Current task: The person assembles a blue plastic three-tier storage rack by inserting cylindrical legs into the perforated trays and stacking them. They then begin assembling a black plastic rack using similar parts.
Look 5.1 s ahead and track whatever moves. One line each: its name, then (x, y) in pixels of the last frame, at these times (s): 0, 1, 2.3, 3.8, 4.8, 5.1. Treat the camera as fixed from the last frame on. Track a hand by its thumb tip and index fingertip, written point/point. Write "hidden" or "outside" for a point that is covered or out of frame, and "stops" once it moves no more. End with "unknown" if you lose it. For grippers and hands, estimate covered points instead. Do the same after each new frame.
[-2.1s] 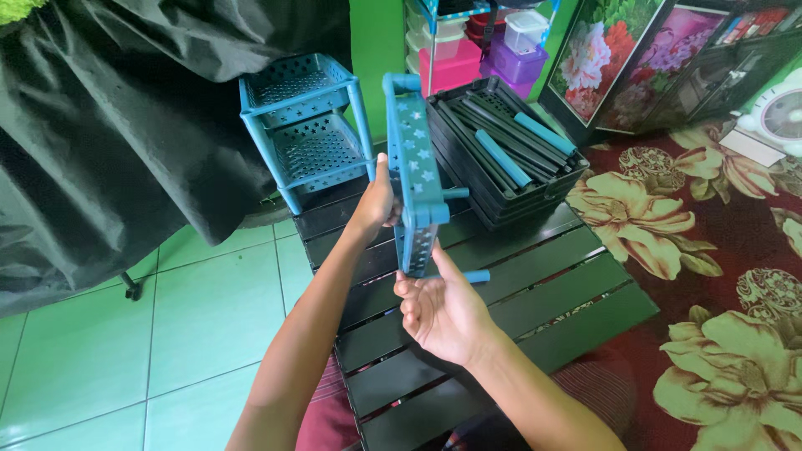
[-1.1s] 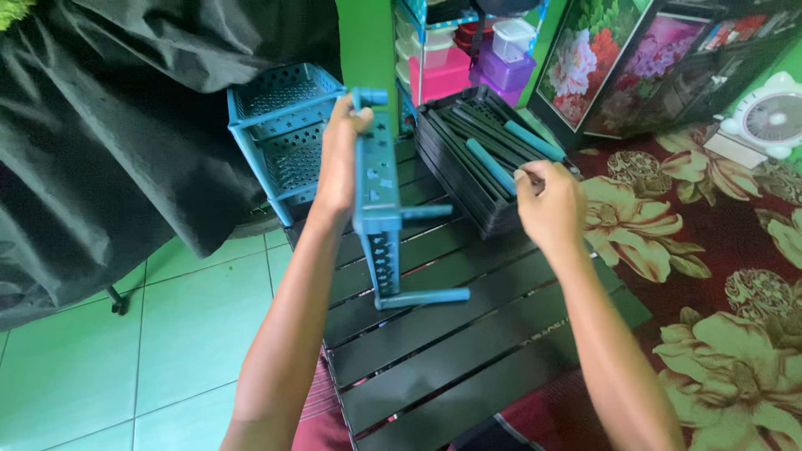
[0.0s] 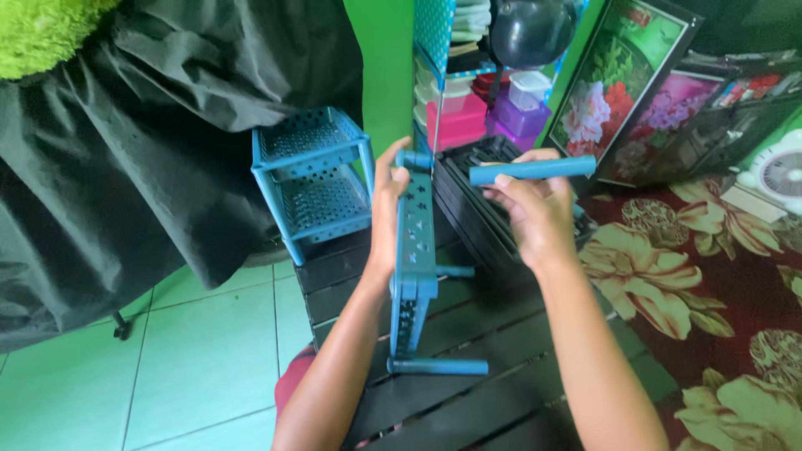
blue perforated tray: (414, 251) (416, 255) (414, 262) (422, 263) stops
blue cylindrical leg: (533, 170) (475, 158) (471, 167) stops
left hand: (404, 169)/(406, 142) (406, 176)/(411, 143) (409, 179)/(407, 136) (412, 181)/(404, 134) (419, 178)/(412, 134) (421, 180)/(418, 133)
right hand: (506, 179)/(520, 162) (496, 153)/(481, 158) (470, 176)/(473, 166) (457, 184)/(471, 172) (471, 164)/(482, 164) (480, 179)/(484, 178)

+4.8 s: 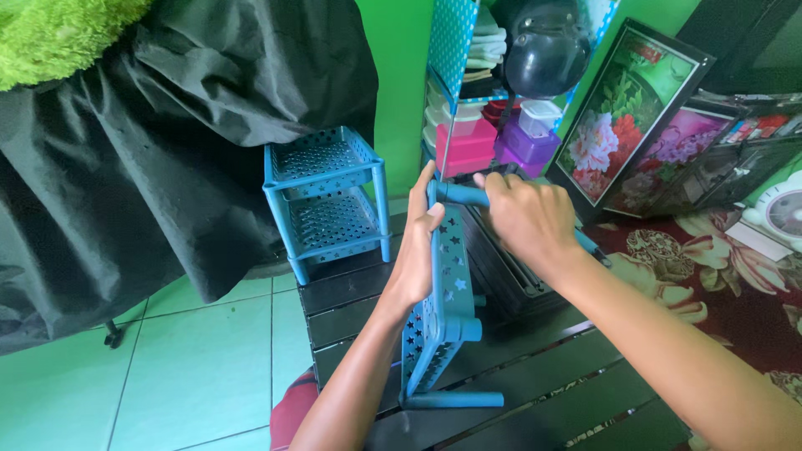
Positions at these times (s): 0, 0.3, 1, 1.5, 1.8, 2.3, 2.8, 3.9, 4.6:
blue perforated tray: (444, 294) (440, 294) (444, 296) (445, 296) (446, 294) (444, 293) (448, 287) (444, 299) (427, 303)
blue cylindrical leg: (489, 199) (484, 200) (489, 201) (490, 206) (491, 203) (497, 203) (520, 203) (515, 211) (496, 191)
blue cylindrical leg: (584, 241) (584, 241) (584, 241) (584, 241) (581, 237) (578, 233) (576, 230) (554, 219) (597, 237)
left hand: (437, 208)/(430, 162) (439, 210)/(436, 161) (437, 211)/(438, 162) (442, 213)/(441, 164) (443, 214)/(443, 164) (443, 214)/(443, 165) (449, 209)/(449, 170) (443, 347)/(444, 269) (426, 234)/(430, 203)
right hand: (487, 193)/(498, 193) (496, 209)/(499, 208) (493, 204)/(502, 203) (491, 194)/(506, 202) (498, 210)/(500, 212) (494, 220)/(505, 192) (586, 234)/(593, 226) (557, 227)/(570, 220) (610, 263)/(583, 255)

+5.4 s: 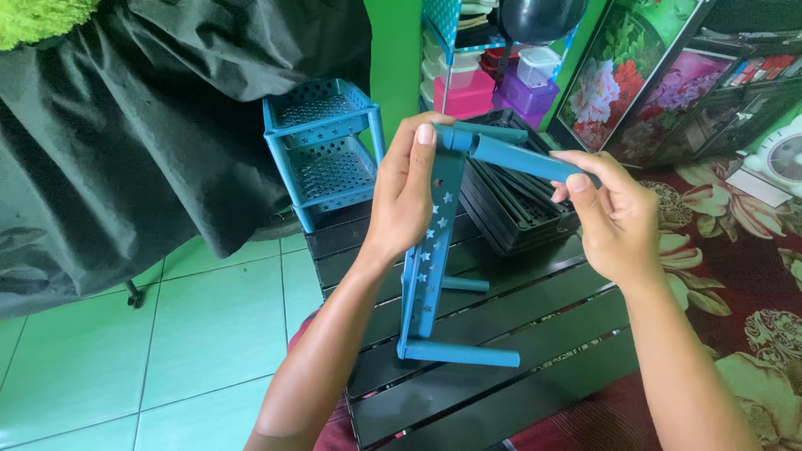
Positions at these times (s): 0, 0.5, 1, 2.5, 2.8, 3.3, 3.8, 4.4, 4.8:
blue cylindrical leg: (489, 133) (497, 134) (498, 137) (511, 126) (512, 127) (516, 129) (513, 128) (511, 128) (505, 123)
blue cylindrical leg: (536, 163) (528, 156) (524, 162) (521, 177) (523, 188) (522, 197) (520, 192) (521, 188) (510, 191)
left hand: (427, 130)/(451, 123) (436, 137)/(458, 129) (439, 144)/(462, 135) (411, 152)/(433, 144) (433, 162)/(448, 151) (452, 176)/(462, 160) (451, 173)/(461, 159) (453, 170)/(463, 151) (424, 155)/(469, 166)
right hand: (569, 177)/(556, 155) (565, 168)/(552, 149) (576, 151)/(554, 167) (603, 187)/(575, 168) (531, 214)/(561, 190) (517, 212)/(545, 191) (516, 199)/(542, 178) (527, 206)/(543, 185) (505, 211)/(524, 181)

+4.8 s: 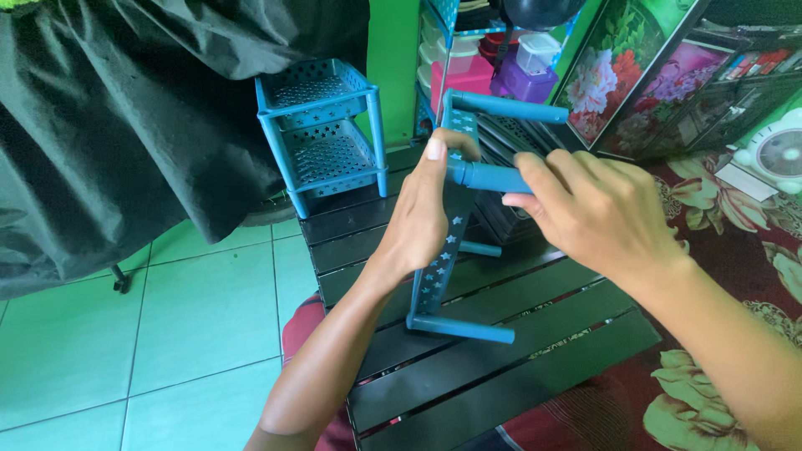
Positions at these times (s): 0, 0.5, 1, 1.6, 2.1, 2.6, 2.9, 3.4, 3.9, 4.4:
blue perforated tray: (445, 215) (446, 217) (446, 213) (453, 214) (454, 214) (453, 218) (452, 221) (454, 223) (449, 222) (479, 179)
blue cylindrical leg: (516, 109) (520, 119) (521, 113) (524, 113) (528, 113) (528, 118) (524, 121) (536, 124) (533, 125) hidden
blue cylindrical leg: (516, 180) (530, 193) (526, 189) (525, 179) (532, 180) (529, 183) (532, 186) (531, 184) (518, 192) (583, 157)
left hand: (432, 140)/(475, 153) (454, 151)/(478, 167) (449, 151)/(476, 166) (437, 135)/(481, 157) (456, 139)/(486, 162) (451, 142)/(487, 165) (456, 140)/(489, 160) (463, 139)/(493, 167) (457, 154)/(484, 172) (492, 216)/(469, 149)
right hand: (511, 201)/(531, 170) (520, 206)/(526, 189) (503, 202)/(561, 196) (500, 189)/(548, 170) (507, 199)/(551, 182) (507, 201)/(558, 185) (506, 203)/(550, 183) (503, 198)/(544, 186) (497, 198)/(533, 202) (568, 177)/(580, 198)

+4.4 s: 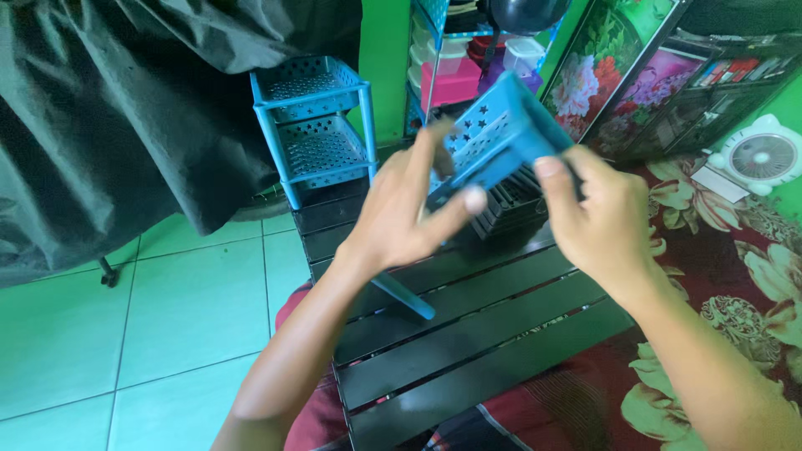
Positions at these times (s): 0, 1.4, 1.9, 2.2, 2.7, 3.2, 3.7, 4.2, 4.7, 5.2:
blue perforated tray: (464, 163) (406, 171) (420, 224) (419, 263) (432, 253) (438, 259) (512, 234) (543, 220) (621, 201) (625, 184)
blue cylindrical leg: (558, 144) (522, 263) (488, 325) (464, 369) (458, 361) (460, 368) (508, 355) (522, 343) (579, 334) (578, 319)
blue two-tier rack: (315, 125) (315, 125) (315, 125) (315, 125) (315, 125) (318, 119) (313, 126) (317, 137) (366, 158) (369, 166)
left hand: (474, 194)/(454, 133) (386, 259)/(392, 245) (391, 290)/(403, 279) (374, 306)/(393, 296) (285, 176)/(255, 156) (303, 172)/(284, 162) (297, 187)/(277, 168) (299, 212)/(277, 185) (339, 239)/(328, 218) (390, 269)/(355, 234)
right hand: (544, 161)/(555, 183) (500, 249)/(524, 217) (521, 238)/(537, 203) (542, 255)/(513, 239) (530, 260)/(512, 249) (523, 270)/(519, 249) (604, 268)/(585, 241) (630, 266)/(613, 239) (694, 284)/(671, 249) (709, 280)/(676, 242)

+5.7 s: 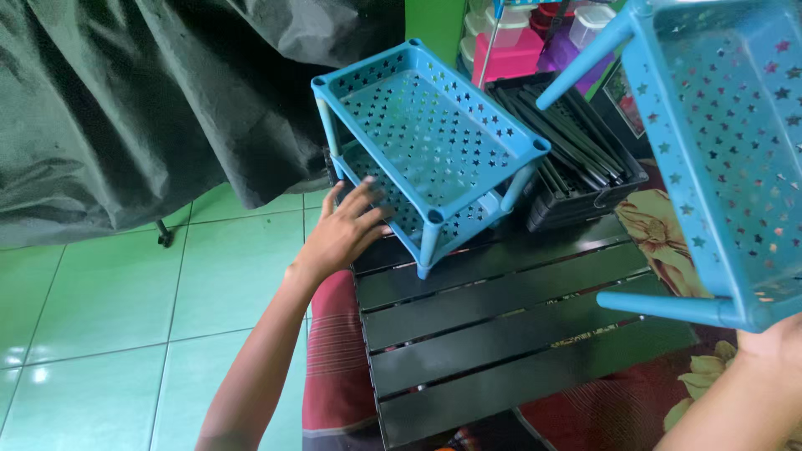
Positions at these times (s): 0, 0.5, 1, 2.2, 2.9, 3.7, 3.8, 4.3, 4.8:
blue perforated tray: (733, 157) (762, 141) (747, 131) (462, 64) (456, 60) (585, 22) (524, 30) (482, 25) (307, 20)
blue cylindrical leg: (658, 307) (691, 281) (676, 269) (546, 170) (507, 187) hidden hidden hidden hidden
blue two-tier rack: (426, 150) (421, 146) (412, 116) (369, 112) stops
left hand: (390, 233)/(392, 211) (425, 232)/(425, 215) (441, 191)/(434, 182) (202, 78)/(316, 106) (191, 21)/(257, 32) (206, 9)/outside (287, 50)/(290, 22) (350, 41)/(351, 18) unknown
right hand: outside/(788, 229) outside/(794, 203) outside/(784, 191) (650, 1)/outside outside (676, 1)/(620, 6) (598, 3)/(568, 10) (430, 79)/(441, 56) (549, 65)/(573, 23)

